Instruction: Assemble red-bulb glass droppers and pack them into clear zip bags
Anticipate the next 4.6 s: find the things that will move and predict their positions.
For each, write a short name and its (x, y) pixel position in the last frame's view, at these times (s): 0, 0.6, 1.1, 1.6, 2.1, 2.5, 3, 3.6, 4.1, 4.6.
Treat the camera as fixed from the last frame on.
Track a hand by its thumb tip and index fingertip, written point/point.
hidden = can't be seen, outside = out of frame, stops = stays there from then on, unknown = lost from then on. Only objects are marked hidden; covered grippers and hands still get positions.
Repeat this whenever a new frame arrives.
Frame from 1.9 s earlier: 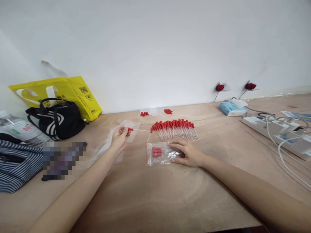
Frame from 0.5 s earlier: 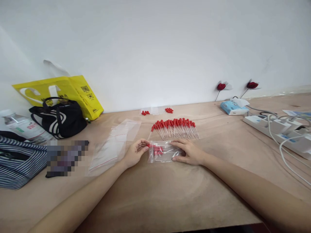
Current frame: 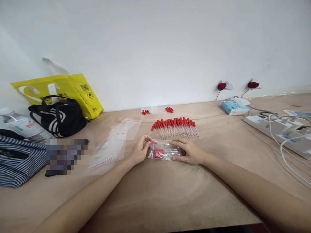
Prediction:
red-bulb glass dropper: hidden hidden hidden (151, 130) (139, 134) (139, 137) (155, 142) (164, 144) (165, 144) hidden
left hand: (152, 143)/(151, 141) (155, 148)/(155, 142) (155, 146)/(154, 139) (154, 130)/(150, 127) (136, 127)/(133, 120) (135, 134)/(131, 132) (150, 140)/(148, 139) (157, 143)/(154, 142) (155, 141)/(154, 145) (160, 141)/(156, 144)
right hand: (174, 160)/(169, 144) (175, 160)/(170, 143) (174, 160)/(170, 143) (174, 160)/(170, 143) (174, 160)/(170, 143) (174, 160)/(170, 144) (174, 160)/(170, 144) (174, 160)/(170, 144) (174, 160)/(170, 144) (170, 152)/(169, 137)

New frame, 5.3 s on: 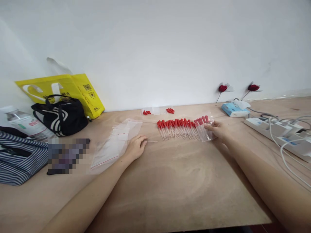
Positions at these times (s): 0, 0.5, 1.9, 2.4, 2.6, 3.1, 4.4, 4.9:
clear zip bag: (106, 154) (106, 154) (110, 152) (138, 142) (175, 150) (180, 154) (182, 153) (172, 153)
red-bulb glass dropper: (147, 141) (150, 143) (160, 145) (163, 146) hidden hidden (159, 153) (158, 154)
left hand: (147, 142)/(149, 140) (149, 143)/(151, 144) (113, 158)/(110, 156) (137, 148)/(137, 152) (166, 157)/(170, 161) (171, 152)/(173, 152) (155, 153)/(156, 155) (157, 153)/(157, 154)
right hand: (202, 125)/(204, 125) (195, 128)/(198, 125) (172, 147)/(169, 146) (174, 150)/(172, 143) (176, 168)/(169, 141) (179, 171)/(170, 140) (179, 166)/(173, 144) (173, 167)/(167, 142)

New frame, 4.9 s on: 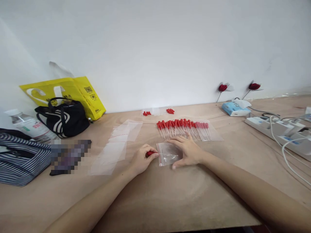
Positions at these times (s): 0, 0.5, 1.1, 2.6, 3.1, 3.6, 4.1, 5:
red-bulb glass dropper: (157, 154) (162, 151) (170, 152) (169, 153) (169, 153) (169, 153) (169, 153) hidden
red-bulb glass dropper: hidden hidden hidden (159, 130) (153, 137) (144, 148) (145, 147) (166, 154)
left hand: (157, 154)/(157, 155) (163, 154)/(161, 151) (163, 155)/(165, 152) (158, 124)/(157, 124) unknown

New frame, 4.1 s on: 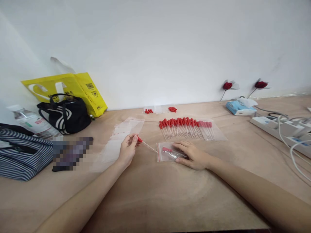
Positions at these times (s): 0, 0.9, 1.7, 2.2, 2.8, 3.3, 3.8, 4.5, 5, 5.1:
red-bulb glass dropper: (147, 146) (169, 153) (171, 156) (171, 156) (171, 156) (171, 156) hidden hidden hidden hidden
red-bulb glass dropper: hidden hidden (163, 131) (163, 131) (146, 143) (158, 146) (168, 149) stops
red-bulb glass dropper: hidden hidden hidden hidden hidden hidden hidden (163, 129) (143, 139) (145, 142)
left hand: (139, 136)/(138, 136) (162, 154)/(158, 151) (153, 137)/(151, 135) (159, 117)/(158, 117) (138, 134)/(134, 136) (152, 147)/(148, 145) (161, 150)/(159, 148) (162, 122)/(161, 122) (136, 130)/(132, 131) (138, 134)/(133, 134)

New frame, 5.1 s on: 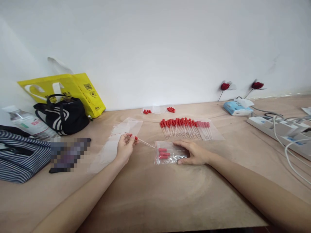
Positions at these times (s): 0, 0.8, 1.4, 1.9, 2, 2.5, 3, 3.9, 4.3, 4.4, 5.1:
red-bulb glass dropper: (144, 142) (164, 148) (168, 149) (170, 149) (170, 149) hidden hidden hidden hidden hidden hidden
red-bulb glass dropper: hidden hidden hidden hidden hidden (164, 131) (157, 135) (141, 143) (141, 144) (142, 143) (160, 146)
left hand: (136, 134)/(132, 135) (157, 148)/(157, 146) (160, 148)/(159, 151) (161, 157)/(162, 153) (162, 157)/(162, 154) (159, 132)/(157, 132) unknown

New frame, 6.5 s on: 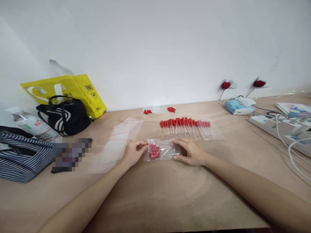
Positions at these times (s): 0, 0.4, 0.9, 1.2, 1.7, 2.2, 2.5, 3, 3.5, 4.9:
clear zip bag: (163, 150) (164, 151) (164, 151) (164, 151) (165, 150) (165, 150) (165, 150) (179, 149) (213, 131) (217, 133)
clear zip bag: hidden hidden (115, 145) (115, 145) (115, 145) (115, 145) (115, 145) (115, 145) (113, 144) (158, 156)
left hand: (149, 148)/(148, 147) (149, 151)/(152, 148) (148, 153)/(150, 152) (149, 152)/(149, 147) (149, 152)/(154, 143) (154, 145)/(154, 147) (156, 147)/(153, 145) (152, 146)/(148, 136) (128, 146)/(123, 147) (157, 159)/(164, 159)
right hand: (175, 160)/(171, 142) (175, 157)/(172, 144) (175, 158)/(172, 144) (175, 158)/(172, 144) (175, 158)/(172, 145) (176, 159)/(171, 146) (173, 158)/(170, 138) (182, 151)/(179, 143) (210, 127)/(215, 127) (176, 158)/(174, 154)

